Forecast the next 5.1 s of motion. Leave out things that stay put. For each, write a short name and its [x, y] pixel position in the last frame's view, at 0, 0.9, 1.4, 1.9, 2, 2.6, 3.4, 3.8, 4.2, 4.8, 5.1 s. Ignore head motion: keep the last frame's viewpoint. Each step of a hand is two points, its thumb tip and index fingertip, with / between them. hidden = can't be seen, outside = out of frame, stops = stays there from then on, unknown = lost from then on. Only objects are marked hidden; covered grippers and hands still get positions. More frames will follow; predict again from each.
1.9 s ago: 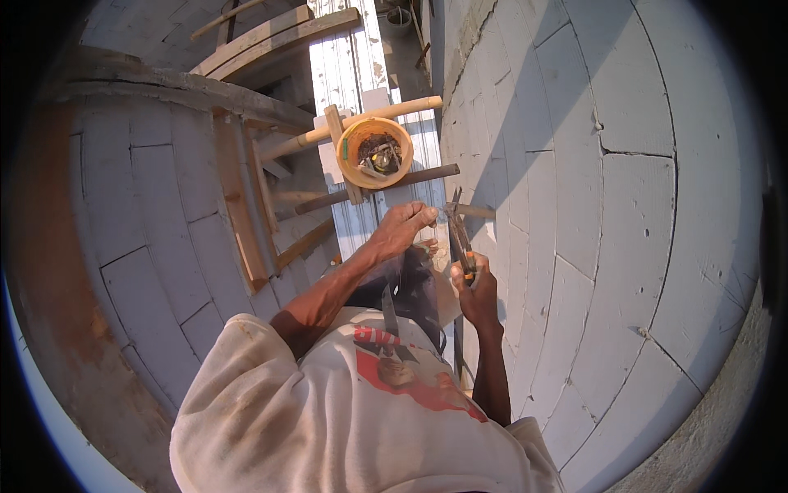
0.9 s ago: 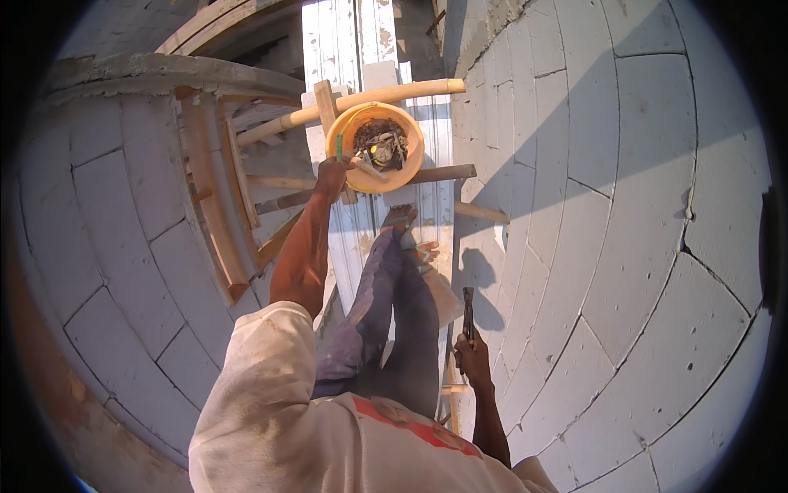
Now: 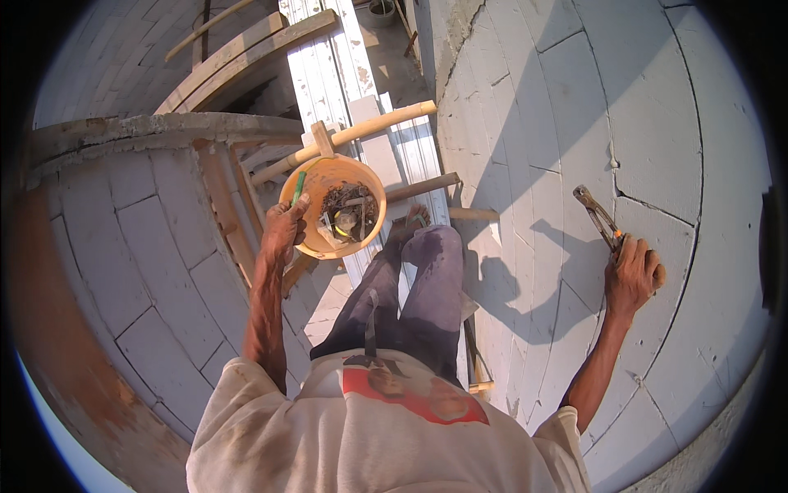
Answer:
orange plastic bucket: [332, 206] [306, 68] [335, 73] [349, 43] [337, 54] stops
steel pincers with orange bands: [606, 226] [602, 258] [605, 288] [576, 264] [571, 254] [574, 194] [452, 272] hidden hidden hidden hidden
left hand: [309, 194]/[303, 208] [285, 58]/[280, 66] [312, 74]/[311, 79] [349, 29]/[351, 45] outside/[396, 15] unknown
right hand: [626, 250]/[629, 240] [625, 272]/[627, 267] [626, 288]/[634, 285] [602, 279]/[607, 279] [599, 269]/[604, 271] [580, 221]/[590, 223] [445, 260]/[439, 250] unknown

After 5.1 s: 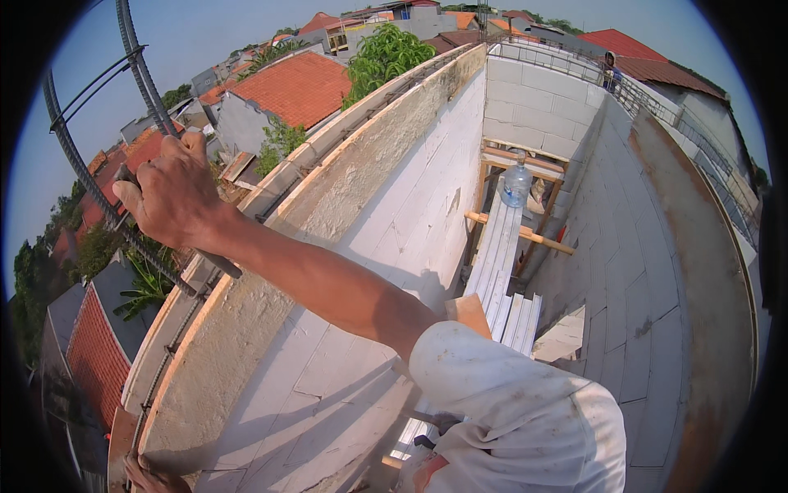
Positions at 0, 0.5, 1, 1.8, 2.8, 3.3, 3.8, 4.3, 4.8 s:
thin tie wire: hidden [246, 475] [332, 442] [112, 355] [111, 358] [110, 360] hidden hidden hidden
right hand: [122, 192]/[149, 194] [275, 461]/[247, 437] [326, 452]/[319, 445] [118, 354]/[113, 357] [117, 368]/[112, 375] [115, 368]/[107, 365] [126, 364]/[119, 352] [125, 364]/[124, 363] [127, 372]/[126, 377]

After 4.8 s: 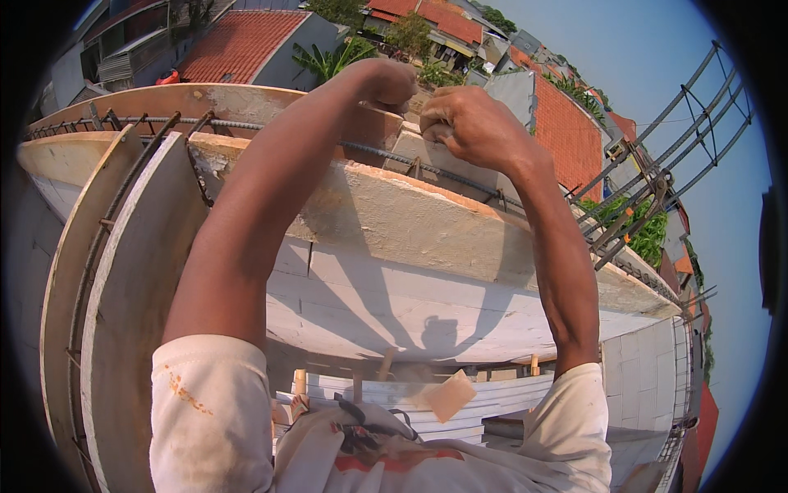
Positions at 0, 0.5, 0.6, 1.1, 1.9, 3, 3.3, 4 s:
left hand: [393, 107]/[396, 104] [406, 98]/[410, 97] [405, 98]/[408, 98] [402, 87]/[405, 83] [414, 94]/[412, 91] [409, 137]/[418, 112] [409, 128]/[411, 85] [404, 102]/[397, 100]
right hand: [441, 129]/[427, 125] [439, 123]/[423, 119] [439, 124]/[425, 122] [447, 124]/[434, 122] [436, 116]/[431, 113] [451, 98]/[433, 89] [433, 93]/[423, 87] [432, 110]/[416, 108]

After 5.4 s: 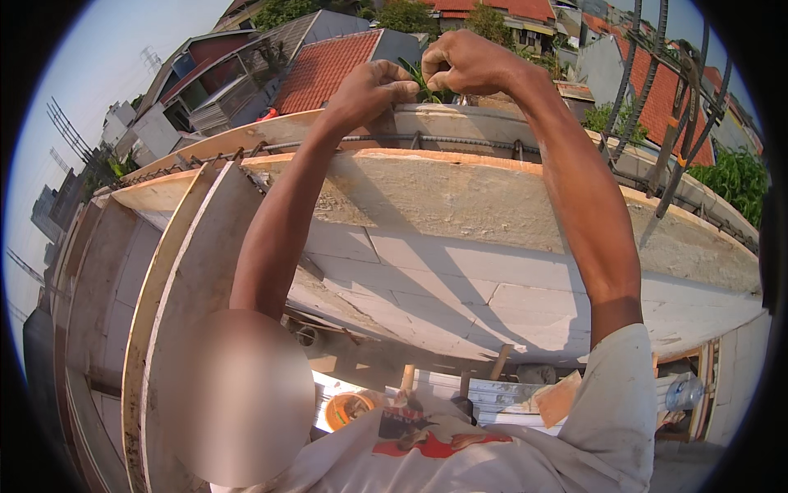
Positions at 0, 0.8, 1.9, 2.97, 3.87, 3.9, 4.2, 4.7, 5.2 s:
thin tie wire: [422, 84] [429, 79] [475, 111] [464, 151] [473, 219] [475, 220] [495, 233] [464, 248] [524, 256]
left hand: [415, 86]/[410, 85] [415, 79]/[417, 81] [389, 78]/[376, 92] [368, 79]/[370, 87] [341, 75]/[347, 90] [340, 76]/[347, 91] [339, 75]/[348, 89] [339, 76]/[348, 86] [306, 134]/[327, 122]
right hand: [431, 86]/[435, 83] [431, 75]/[437, 73] [447, 139]/[455, 134] [397, 208]/[400, 183] [465, 304]/[473, 281] [471, 304]/[479, 281] [509, 309]/[509, 292] [469, 332]/[469, 313] [535, 339]/[570, 309]

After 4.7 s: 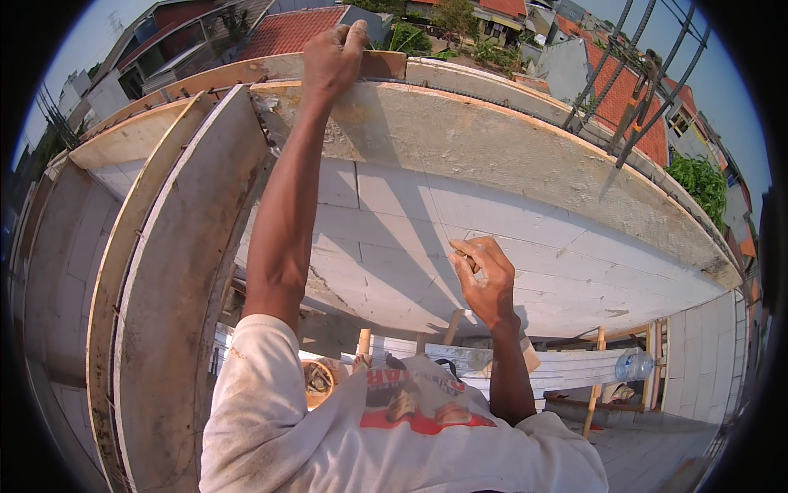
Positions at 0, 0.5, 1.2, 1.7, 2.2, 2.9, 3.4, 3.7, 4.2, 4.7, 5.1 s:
orange plastic bucket: [316, 382] [316, 382] [316, 382] [316, 382] [316, 382] [327, 356] [375, 341] [385, 346] [372, 343] [367, 341] [360, 341]
thin tie wire: [433, 201] [509, 211] [476, 184] stops
left hand: [364, 23]/[362, 35] [337, 61]/[352, 57] [349, 383]/[350, 387] [343, 415]/[340, 419] [307, 404]/[296, 413] [334, 371]/[335, 377] [395, 353]/[388, 352] [418, 359]/[409, 353] [401, 358]/[392, 353] [396, 353]/[388, 349] [391, 352]/[383, 350]
right hand: [458, 259]/[460, 238] [519, 261]/[551, 230] [448, 376]/[445, 370] [437, 405]/[435, 384] [436, 404]/[437, 380] [376, 368]/[370, 360] [390, 346]/[385, 344] [391, 346]/[388, 342] [380, 344]/[379, 342] [380, 341]/[380, 339] [375, 337]/[375, 337]

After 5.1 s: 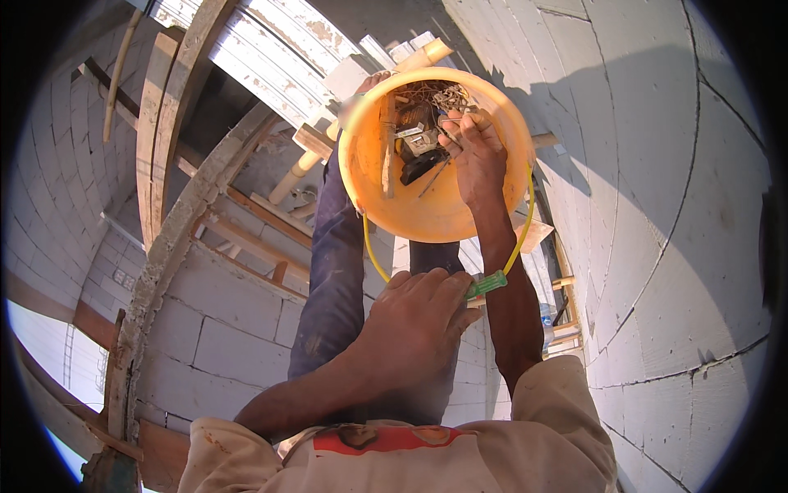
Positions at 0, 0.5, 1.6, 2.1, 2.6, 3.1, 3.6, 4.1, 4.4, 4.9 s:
orange plastic bucket: [436, 154] [325, 86] [252, 93] stops
small metal nail: [451, 137] [480, 177] [451, 245] [551, 357] hidden hidden hidden hidden hidden hidden
left hand: [472, 316]/[465, 279] [284, 139]/[283, 143] [390, 188]/[397, 171] [541, 375]/[548, 337] unknown
right hand: [463, 121]/[463, 114] [481, 183]/[486, 168] [454, 246]/[450, 232] [552, 376]/[561, 351] outside unknown

